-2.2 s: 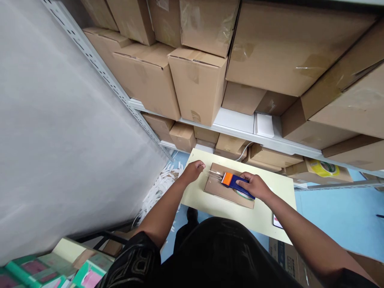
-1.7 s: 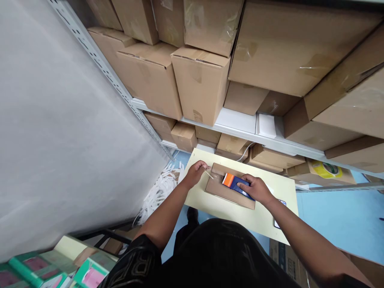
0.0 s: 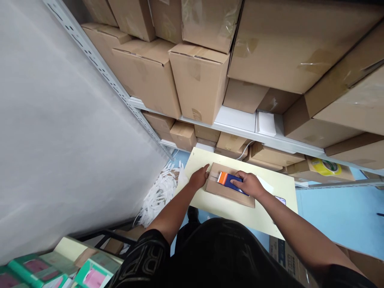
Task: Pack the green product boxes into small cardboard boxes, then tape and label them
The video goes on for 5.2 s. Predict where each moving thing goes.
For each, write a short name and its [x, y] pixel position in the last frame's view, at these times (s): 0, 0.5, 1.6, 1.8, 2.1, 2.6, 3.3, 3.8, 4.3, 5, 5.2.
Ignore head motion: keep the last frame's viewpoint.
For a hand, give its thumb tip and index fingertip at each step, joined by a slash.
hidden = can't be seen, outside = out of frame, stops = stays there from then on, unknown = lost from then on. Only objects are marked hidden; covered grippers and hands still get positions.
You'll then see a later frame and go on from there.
blue and orange tape dispenser: [232, 182] [232, 181] [274, 195] [277, 198] [269, 196] [260, 213] [257, 203] [262, 206] [262, 206] [257, 202] [256, 205]
left hand: [209, 173]/[209, 166] [206, 175]/[206, 169] [219, 179]/[220, 168] [219, 179]/[221, 168] [220, 179]/[221, 168] [220, 179]/[221, 167] [220, 179]/[222, 166] [217, 176]/[213, 164] [210, 181]/[214, 179] [206, 182]/[205, 179] [196, 189]/[197, 186]
right hand: [232, 180]/[235, 180] [233, 180]/[236, 180] [278, 193]/[280, 195] [284, 196]/[285, 198] [274, 193]/[276, 193] [263, 202]/[267, 207] [262, 208]/[260, 201] [250, 210]/[253, 188] [254, 205]/[253, 189] [256, 202]/[256, 202] [255, 213]/[259, 209]

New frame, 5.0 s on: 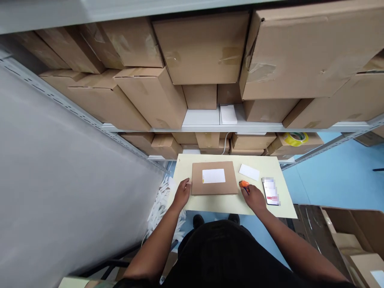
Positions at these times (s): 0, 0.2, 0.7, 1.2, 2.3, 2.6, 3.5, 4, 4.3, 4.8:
blue and orange tape dispenser: [248, 189] [249, 192] [249, 187] [248, 190] [248, 197] [254, 205] [242, 217] [240, 219] [236, 210] [231, 197]
left hand: [189, 182]/[190, 180] [181, 191]/[183, 189] [191, 198]/[195, 197] [243, 177]/[241, 174] [256, 184]/[249, 188] [240, 165]/[238, 168] unknown
right hand: [241, 188]/[244, 189] [246, 199]/[250, 195] [246, 194]/[250, 194] [255, 199]/[253, 198] [255, 196]/[255, 201] [261, 198]/[263, 208] [247, 206]/[246, 218] [247, 207]/[242, 217] unknown

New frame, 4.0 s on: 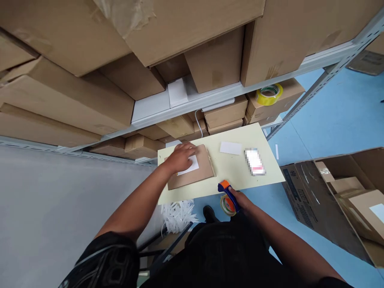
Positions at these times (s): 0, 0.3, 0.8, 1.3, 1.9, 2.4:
blue and orange tape dispenser: [228, 198] [221, 193] [211, 184] [215, 175] [209, 201] [219, 191]
left hand: [189, 162]/[197, 153] [166, 189]/[176, 169] [181, 203]/[180, 180] [188, 192]/[182, 172] [194, 193]/[185, 175] [182, 202]/[187, 181]

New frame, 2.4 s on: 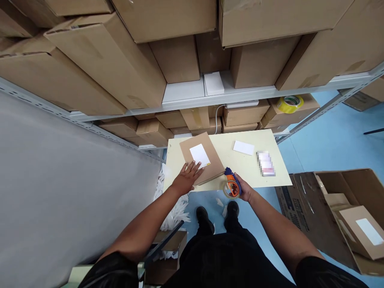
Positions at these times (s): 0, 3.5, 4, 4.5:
blue and orange tape dispenser: [232, 184] hidden [220, 195] [222, 196]
small cardboard box: [202, 158] [203, 157] [210, 158] [210, 157]
left hand: [195, 189]/[204, 169] [212, 182]/[211, 161] [212, 188]/[215, 167] [200, 182]/[213, 168]

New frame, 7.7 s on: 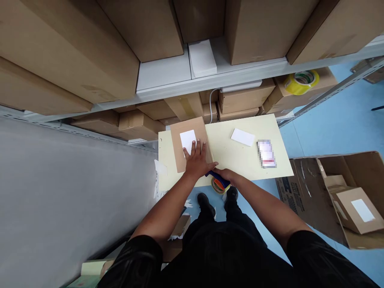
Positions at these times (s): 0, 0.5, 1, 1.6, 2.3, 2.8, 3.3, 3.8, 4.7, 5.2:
blue and orange tape dispenser: [220, 181] [214, 187] [240, 160] stops
small cardboard box: [191, 145] [191, 144] [197, 152] [197, 155] [196, 158] [197, 158] [198, 159] [194, 158] [188, 156] [188, 156]
left hand: [215, 162]/[205, 143] [217, 162]/[205, 143] [205, 153]/[197, 145] [173, 148]/[171, 152] [158, 152]/[165, 153] [159, 165]/[169, 163] [161, 164]/[169, 161] [163, 167]/[167, 164] [239, 146]/[240, 145] [246, 142]/[248, 141]
right hand: [212, 168]/[216, 175] [211, 184]/[220, 187] [237, 166]/[238, 162] unknown

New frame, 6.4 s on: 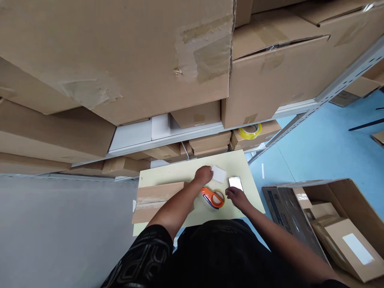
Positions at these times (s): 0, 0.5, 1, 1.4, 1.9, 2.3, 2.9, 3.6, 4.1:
white label sheet: [217, 174] [230, 179] [233, 185] [231, 185] [236, 195] [231, 173] [187, 179] [150, 197] [140, 210]
left hand: [212, 172]/[211, 173] [224, 179]/[226, 174] [223, 180]/[228, 176] [221, 177]/[226, 173] [218, 179]/[222, 171] [215, 165]/[218, 170] [153, 193]/[161, 193] [80, 229]/[99, 224] [88, 234]/[105, 227]
right hand: [226, 191]/[225, 193] [234, 180]/[235, 184] unknown

